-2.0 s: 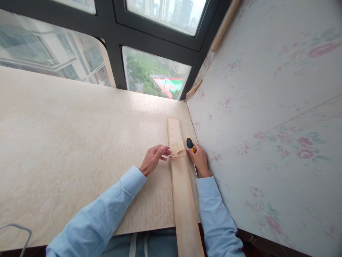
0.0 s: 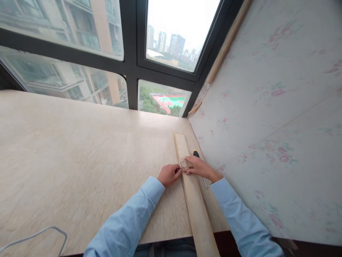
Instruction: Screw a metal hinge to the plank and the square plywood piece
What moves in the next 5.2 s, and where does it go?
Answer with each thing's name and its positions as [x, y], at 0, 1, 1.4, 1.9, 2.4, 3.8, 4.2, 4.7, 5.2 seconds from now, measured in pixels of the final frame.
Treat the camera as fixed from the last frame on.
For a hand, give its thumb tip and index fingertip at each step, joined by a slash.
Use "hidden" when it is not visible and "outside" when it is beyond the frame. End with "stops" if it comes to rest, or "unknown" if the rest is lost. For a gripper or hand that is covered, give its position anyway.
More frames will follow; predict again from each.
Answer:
long wooden plank: [191, 188] [191, 188] [191, 188] [191, 188] [191, 188] [191, 188] [191, 188] [190, 187] [195, 178]
square plywood piece: [187, 164] [174, 165] [172, 166] [172, 166] [172, 166] [172, 165] [172, 166] [173, 166] [177, 159]
left hand: [181, 170]/[180, 173] [170, 152]/[172, 157] [170, 160]/[167, 156] [169, 161]/[168, 156] [169, 160]/[168, 156] [166, 158]/[165, 155] stops
right hand: [187, 172]/[183, 164] [176, 155]/[173, 150] [180, 170]/[177, 162] [178, 170]/[178, 161] [176, 171]/[177, 161] [175, 173]/[180, 160] [181, 176]/[188, 161] [185, 180]/[196, 166] [188, 173]/[193, 162]

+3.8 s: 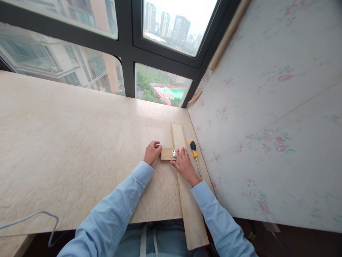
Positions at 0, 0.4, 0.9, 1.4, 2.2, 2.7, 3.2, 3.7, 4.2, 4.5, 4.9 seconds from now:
long wooden plank: [184, 178] [184, 178] [184, 175] [189, 167] stops
small metal hinge: [174, 153] [174, 153] [175, 153] [179, 147] stops
left hand: [161, 147]/[160, 144] [159, 146]/[158, 142] [160, 146]/[159, 143] [160, 146]/[159, 144] [128, 155]/[130, 161] [143, 165]/[141, 165] [145, 167]/[145, 165] stops
right hand: [170, 161]/[176, 149] [175, 164]/[184, 150] [179, 169]/[191, 155] [183, 162]/[189, 152] [146, 161]/[145, 167] [146, 165]/[144, 170] [146, 169]/[142, 167] [148, 169]/[143, 168] [149, 168]/[144, 163] stops

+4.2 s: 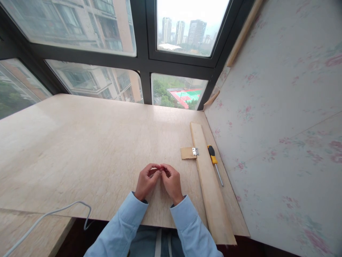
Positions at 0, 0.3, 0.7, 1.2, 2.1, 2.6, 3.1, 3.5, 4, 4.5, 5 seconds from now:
long wooden plank: [206, 172] [206, 172] [206, 172] [206, 172] [203, 171] [196, 171] [160, 168] [144, 164] [137, 161] stops
square plywood piece: [187, 153] [187, 153] [187, 153] [187, 153] [187, 153] [181, 150] [145, 150] [132, 143] [124, 142] stops
small metal hinge: [195, 151] [195, 151] [195, 151] [195, 151] [195, 151] [190, 149] [155, 149] [140, 144] [131, 144] stops
left hand: [160, 171]/[160, 168] [161, 172]/[161, 168] [160, 171]/[161, 169] [161, 171]/[160, 170] [160, 173]/[162, 172] [160, 173]/[162, 172] [144, 156]/[147, 152] [132, 145]/[133, 141] [125, 145]/[125, 142] [124, 144]/[125, 141] [122, 142]/[124, 143]
right hand: [163, 171]/[159, 166] [164, 172]/[160, 167] [165, 173]/[159, 168] [172, 185]/[167, 184] [198, 174]/[207, 162] [192, 173]/[204, 162] [155, 174]/[167, 161] [139, 166]/[150, 152] [131, 165]/[139, 149] [130, 147]/[130, 142] [128, 145]/[126, 148]

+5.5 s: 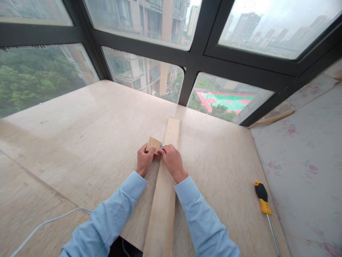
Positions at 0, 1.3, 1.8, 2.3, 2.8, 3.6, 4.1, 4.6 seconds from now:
small metal screw: hidden hidden [165, 145] [153, 138] [143, 143] [129, 151] stops
right hand: [161, 150]/[161, 152] [161, 151]/[159, 152] [168, 144]/[166, 143] [155, 138]/[154, 136] [129, 150]/[125, 154] [162, 143]/[162, 145] [162, 146]/[161, 147] [162, 146]/[163, 147]

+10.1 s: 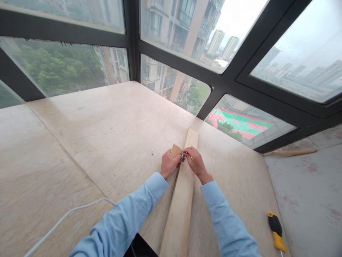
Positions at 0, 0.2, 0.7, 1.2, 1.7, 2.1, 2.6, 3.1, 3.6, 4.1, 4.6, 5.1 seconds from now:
square plywood piece: [176, 151] [176, 151] [175, 151] [175, 151] [168, 147] [164, 147] [163, 153] stops
small metal screw: hidden hidden hidden [182, 151] [184, 152] [189, 154] [193, 159] [167, 157] [136, 156] stops
left hand: [181, 156]/[179, 155] [181, 156]/[179, 154] [181, 156]/[178, 154] [180, 156]/[178, 154] [171, 148]/[168, 146] [167, 148]/[161, 140] [160, 149]/[156, 142] [177, 161]/[176, 161] [179, 161]/[178, 162] [179, 160]/[180, 160] [181, 159]/[180, 158] [183, 163]/[181, 157]
right hand: [186, 153]/[182, 154] [185, 153]/[183, 152] [185, 152]/[181, 154] [188, 152]/[184, 150] [187, 152]/[185, 151] [189, 152]/[187, 151] [188, 153]/[187, 152] [166, 148]/[165, 148] [166, 144]/[163, 145] [185, 155]/[185, 157] stops

